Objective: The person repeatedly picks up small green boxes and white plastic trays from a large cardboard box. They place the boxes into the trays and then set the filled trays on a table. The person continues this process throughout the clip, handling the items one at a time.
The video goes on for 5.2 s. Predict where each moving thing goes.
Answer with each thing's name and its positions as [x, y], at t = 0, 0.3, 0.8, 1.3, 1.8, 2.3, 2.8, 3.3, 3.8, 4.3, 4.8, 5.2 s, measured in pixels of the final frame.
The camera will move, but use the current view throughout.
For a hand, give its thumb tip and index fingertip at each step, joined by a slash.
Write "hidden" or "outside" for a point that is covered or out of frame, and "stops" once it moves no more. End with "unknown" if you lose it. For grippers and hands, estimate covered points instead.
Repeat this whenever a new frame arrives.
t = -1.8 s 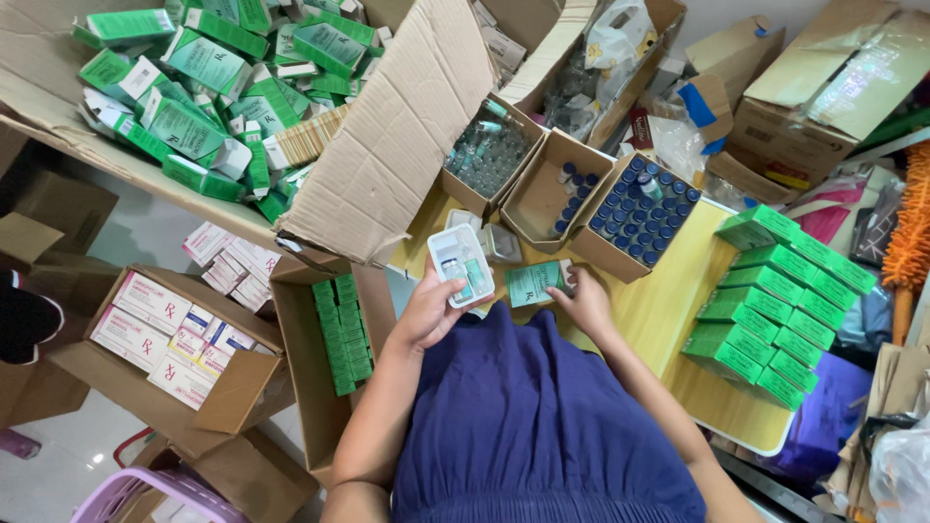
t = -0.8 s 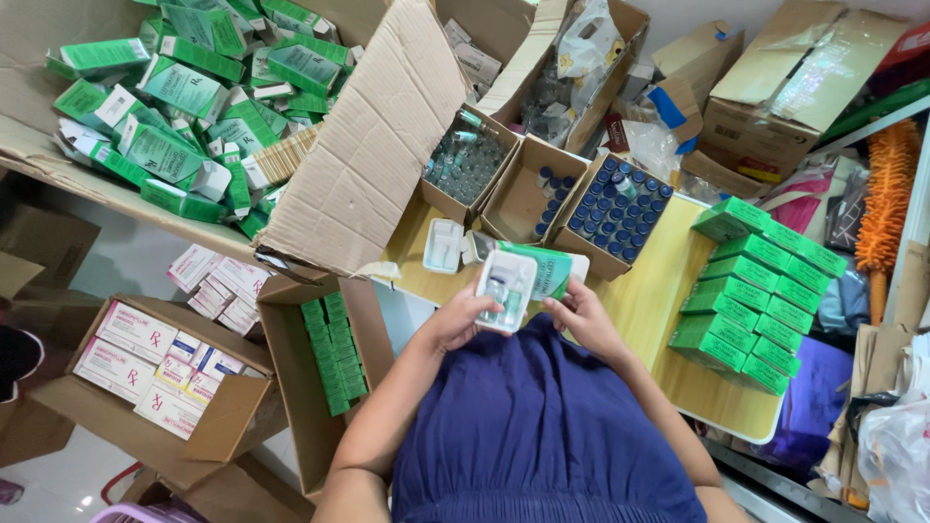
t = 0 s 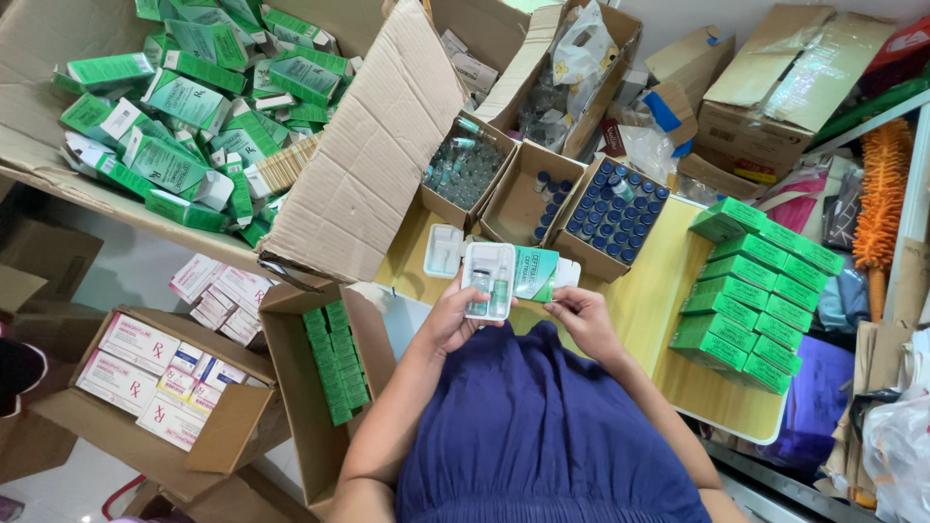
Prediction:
white plastic tray: [487, 280] [490, 278] [491, 270] [511, 279] [478, 254] [495, 269] [524, 293] [550, 299] [549, 291] [556, 313] [567, 275] [566, 270]
green medicine box: [535, 273] [538, 268] [544, 265] [533, 245] [490, 227] [516, 238] [523, 249] [517, 251] [485, 241] [493, 246] stops
folded paper leaflet: hidden hidden hidden hidden [575, 267] [493, 275] [520, 291] [549, 299] [551, 289] [560, 310] [566, 273] [558, 270]
left hand: [485, 294]/[494, 258] [488, 291]/[493, 257] [489, 284]/[500, 248] [507, 300]/[518, 250] [475, 263]/[465, 225] [494, 266]/[498, 244] [527, 288]/[527, 257] [512, 278]/[512, 252] [513, 283]/[474, 233] [513, 291]/[479, 231] [525, 288]/[480, 236] [530, 287]/[485, 244]
right hand: [548, 305]/[545, 301] [556, 296]/[559, 292] [560, 295]/[568, 300] [557, 287]/[553, 290] [598, 267]/[593, 261] [565, 271]/[572, 255] [544, 284]/[554, 240] [555, 291]/[547, 273] [564, 281]/[548, 265] [565, 296]/[544, 261] [579, 266]/[577, 254] [572, 268]/[578, 256]

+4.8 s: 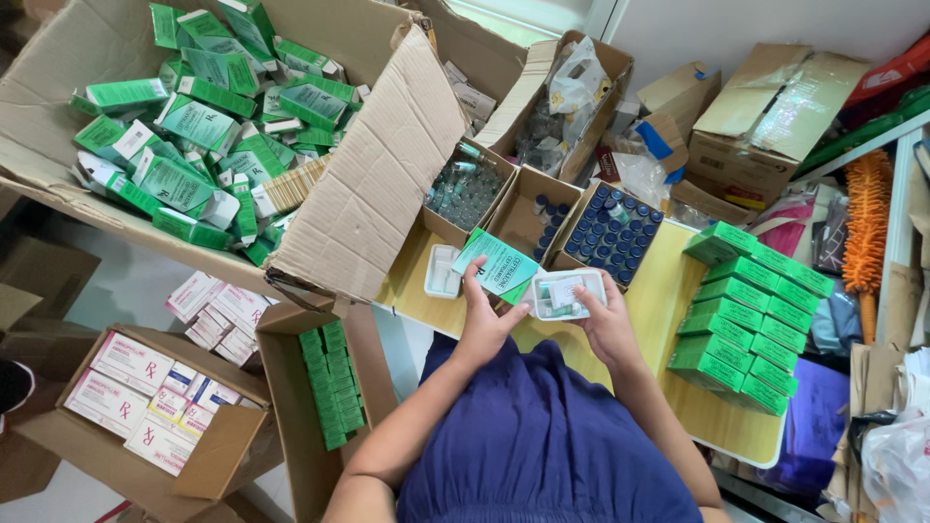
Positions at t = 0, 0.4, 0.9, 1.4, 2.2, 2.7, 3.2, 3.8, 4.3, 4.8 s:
white plastic tray: [568, 295] [568, 290] [571, 288] [574, 288] [579, 274] hidden hidden hidden hidden hidden
green medicine box: [497, 267] [496, 269] [503, 265] [509, 264] [529, 248] [524, 235] [522, 237] [541, 192] [555, 192] [564, 207]
left hand: [528, 306]/[485, 255] [533, 305]/[489, 263] [536, 308]/[499, 258] [543, 304]/[507, 265] [551, 287]/[520, 250] [554, 254]/[514, 216] unknown
right hand: [580, 287]/[578, 275] [574, 288]/[579, 277] [579, 285]/[584, 274] [565, 286]/[585, 267] [574, 271]/[582, 252] [583, 219]/[601, 200] [575, 224]/[585, 209] [600, 233]/[609, 212] [631, 218]/[625, 194] [627, 221]/[646, 206]

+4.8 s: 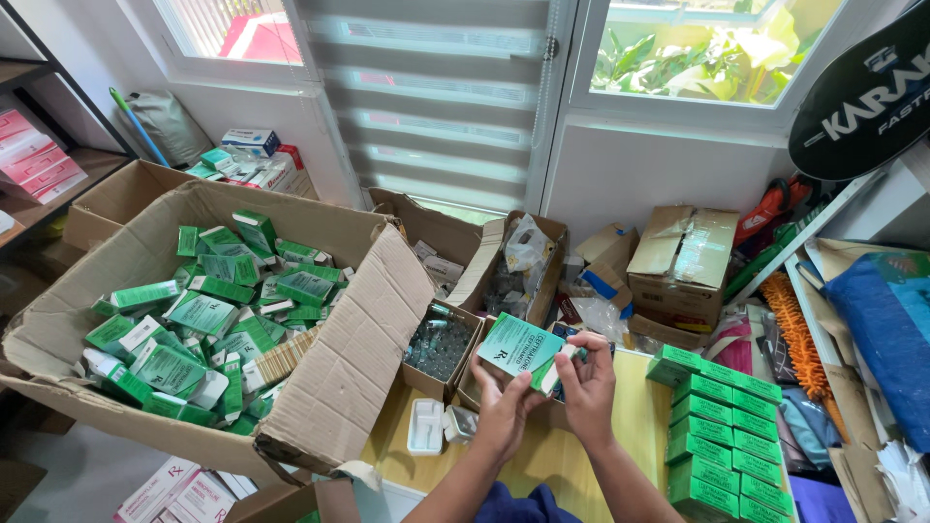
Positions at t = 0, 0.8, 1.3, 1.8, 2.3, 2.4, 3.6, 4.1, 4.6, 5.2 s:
green medicine box: [520, 350] [582, 389] [647, 397] [656, 392] stops
white plastic tray: hidden hidden hidden hidden hidden hidden [428, 422] [408, 398] [397, 396] [525, 346]
stack of plastic trays: [461, 424] [461, 424] [461, 424] [461, 424] [461, 424] [461, 424] [427, 425] [398, 407] [389, 404] [376, 422]
left hand: [526, 373]/[485, 342] [605, 430]/[557, 375] [592, 459]/[590, 420] [567, 450]/[566, 415] [543, 443]/[543, 412] [508, 441]/[506, 412] [397, 444]/[402, 432] [392, 399]/[406, 387] [384, 401]/[392, 381] [375, 424]/[364, 412]
right hand: [561, 355]/[573, 341] [620, 412]/[639, 399] [668, 399]/[666, 378] [682, 394]/[677, 378] [645, 389]/[652, 363] [590, 385]/[591, 366] [435, 426]/[444, 427] [392, 428]/[395, 424] [391, 424]/[395, 423] [543, 356]/[542, 365]

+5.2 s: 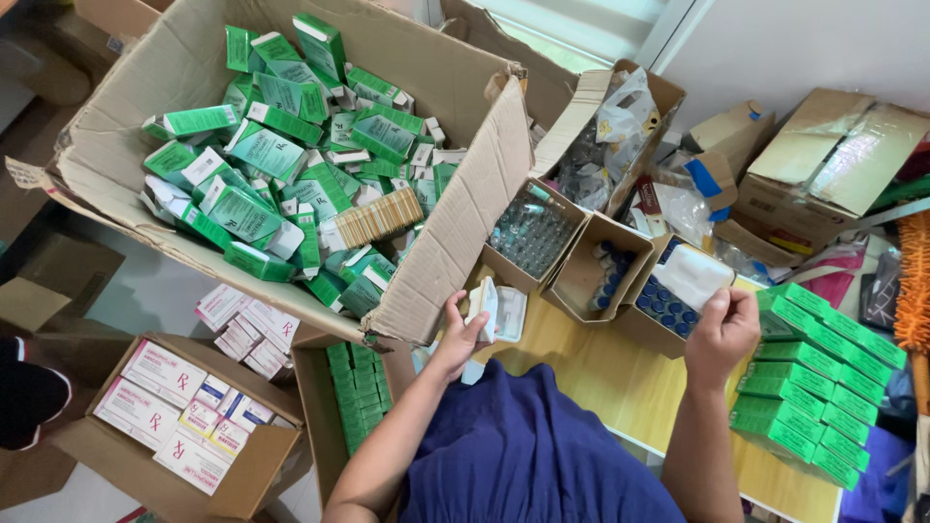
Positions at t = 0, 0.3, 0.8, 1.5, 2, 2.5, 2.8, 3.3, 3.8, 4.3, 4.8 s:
white plastic tray: [693, 276] [621, 300] [530, 303] [483, 321] [506, 300] [540, 316] [516, 316] [488, 328] [542, 326] [572, 348] [547, 340]
stack of plastic trays: [481, 309] [486, 291] hidden hidden hidden [476, 292] stops
glass ampoule with green label: hidden hidden hidden hidden [565, 267] [554, 318] [524, 323] [496, 332] [551, 342] stops
blue-capped glass vial: hidden hidden hidden hidden hidden hidden hidden hidden [551, 325] [567, 355] [537, 342]
left hand: [484, 314]/[466, 294] [497, 300]/[470, 286] [504, 298]/[530, 292] [466, 306]/[487, 296] [484, 286]/[515, 279] [520, 304]/[535, 289] [497, 305]/[514, 290] [463, 321]/[481, 304] [521, 310]/[540, 301] [547, 322]/[576, 321] [553, 362]/[549, 319]
right hand: [718, 294]/[709, 302] [652, 311]/[646, 317] [552, 336]/[552, 328] [525, 209]/[524, 194] [582, 281]/[590, 273] [549, 333]/[563, 327] [569, 306]/[573, 302] [600, 244]/[600, 241] [568, 321]/[561, 304] [562, 330]/[583, 332] [649, 316]/[653, 318]

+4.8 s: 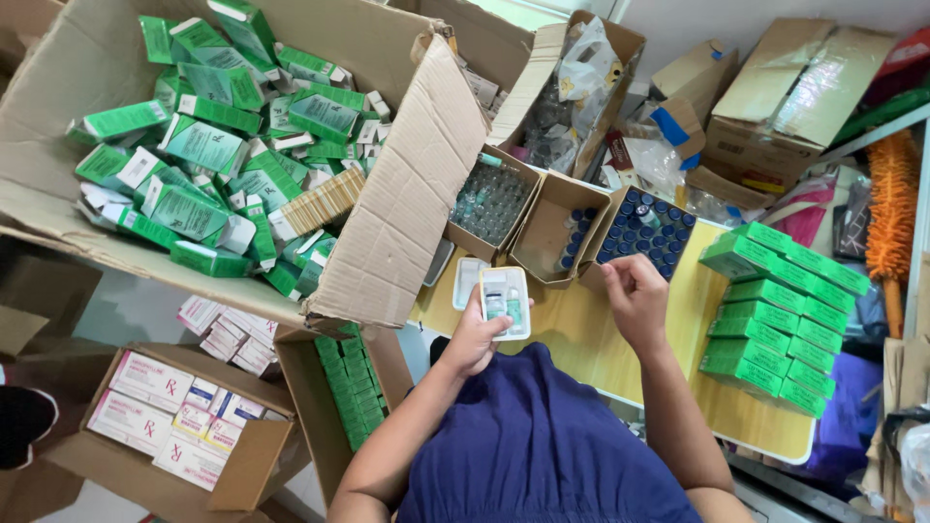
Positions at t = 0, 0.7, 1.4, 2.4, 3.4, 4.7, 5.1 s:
white plastic tray: [504, 302] [435, 323] [189, 231] [197, 197] [194, 183] [400, 257] [559, 315]
glass ampoule with green label: [514, 307] [445, 323] [207, 227] [208, 193] [204, 179] [417, 266] [571, 325]
blue-capped glass vial: [494, 305] [426, 330] [193, 249] [195, 212] [194, 197] [392, 274] [550, 326]
large cardboard box of green cartons: [230, 163] [230, 163] [232, 146] [303, 165] [333, 174] [263, 156] [263, 156]
bunch of folded paper leaflets: hidden hidden hidden hidden hidden [591, 265] [650, 357]
left hand: [511, 323]/[506, 281] [447, 334]/[429, 295] [177, 234]/[176, 202] [184, 195]/[186, 172] [187, 183]/[183, 164] [387, 255]/[406, 224] [556, 311]/[565, 293]
right hand: [601, 268]/[606, 270] [486, 305]/[483, 294] [345, 157]/[333, 143] [391, 115]/[394, 107] [408, 209]/[415, 160] [579, 266]/[589, 244] [661, 355]/[682, 345]

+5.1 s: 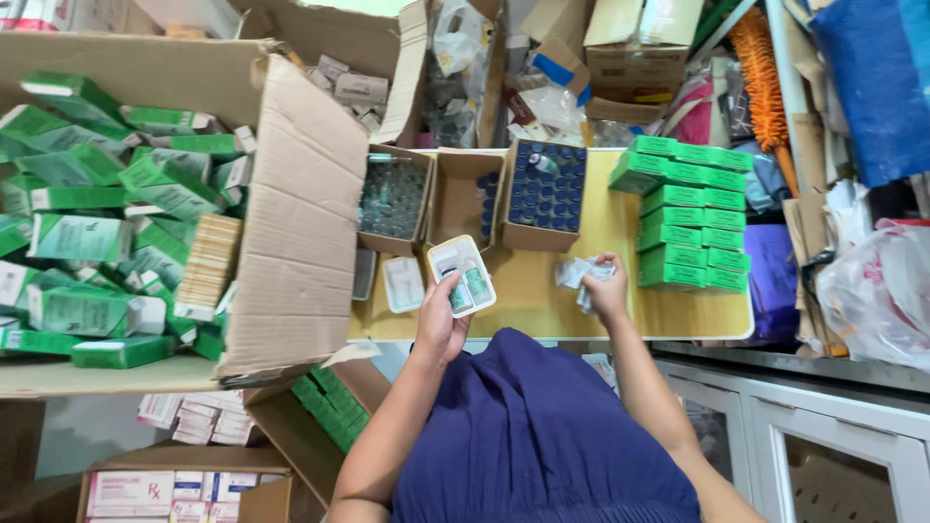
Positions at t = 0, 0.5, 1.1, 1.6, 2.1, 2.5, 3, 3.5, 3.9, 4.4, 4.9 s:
white plastic tray: [461, 276] [509, 278] [581, 287] [579, 319] [580, 306] [595, 292] [514, 272] [513, 277] [540, 280] [571, 291] [551, 304]
glass ampoule with green label: [475, 280] [521, 283] [589, 295] hidden hidden hidden hidden hidden hidden hidden hidden
blue-capped glass vial: [456, 289] [503, 288] [570, 295] hidden hidden hidden hidden hidden hidden hidden hidden
bunch of folded paper leaflets: [584, 276] [577, 261] stops
folded paper leaflet: hidden hidden [634, 294] [587, 317] [579, 309] [592, 293] [513, 274] [511, 278] [538, 282] [571, 299] [554, 310]
green medicine box: hidden hidden hidden hidden hidden hidden hidden [109, 135] [328, 82] [489, 267] [480, 287]
left hand: [454, 274]/[460, 252] [504, 276]/[502, 257] [579, 280]/[582, 264] [570, 279]/[584, 284] [537, 271]/[534, 272] [376, 254]/[360, 240] [157, 180]/[123, 172] [156, 128]/[49, 113] [297, 68]/[317, 44] [494, 276]/[522, 247] [488, 267]/[518, 239]
right hand: [580, 273]/[596, 256] [592, 249]/[618, 231] [653, 271]/[638, 275] [590, 303]/[599, 295] [590, 299]/[588, 283] [603, 285]/[600, 269] [522, 266]/[520, 248] [522, 274]/[526, 258] [552, 276]/[557, 258] [583, 278]/[573, 245] [565, 287]/[558, 261]

